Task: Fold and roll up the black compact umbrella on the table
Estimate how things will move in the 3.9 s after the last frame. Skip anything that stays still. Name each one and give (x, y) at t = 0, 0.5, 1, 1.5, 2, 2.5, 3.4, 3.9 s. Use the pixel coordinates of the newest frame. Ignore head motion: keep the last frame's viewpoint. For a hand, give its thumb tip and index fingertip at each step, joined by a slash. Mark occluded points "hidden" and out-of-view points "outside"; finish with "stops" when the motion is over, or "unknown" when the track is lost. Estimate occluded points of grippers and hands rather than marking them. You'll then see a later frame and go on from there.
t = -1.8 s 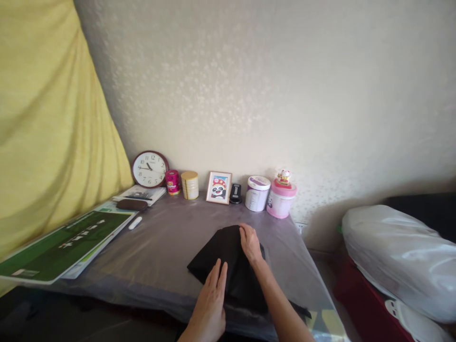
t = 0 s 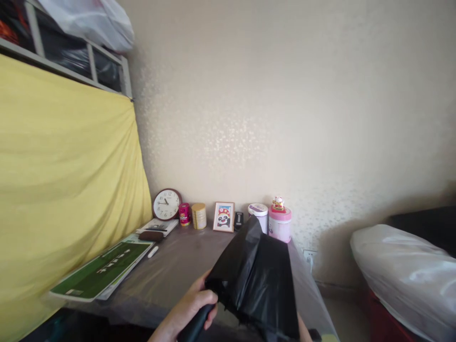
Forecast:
black compact umbrella: (251, 277) (244, 277) (249, 286) (258, 295) (256, 296) (253, 297) (252, 295) (257, 299)
left hand: (216, 297)/(224, 276) (225, 303)/(225, 288) (237, 321)/(231, 286) (233, 334)/(232, 289) (233, 337)/(233, 291) (234, 340)/(234, 295) (235, 338)/(241, 297) outside/(244, 293)

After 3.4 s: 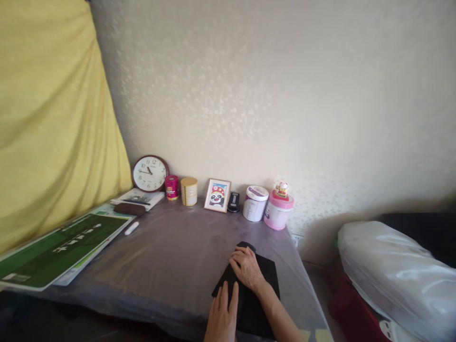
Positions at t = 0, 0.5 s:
left hand: (226, 329)/(234, 286) (229, 339)/(239, 286)
right hand: (232, 259)/(228, 264) (256, 245)/(254, 242)

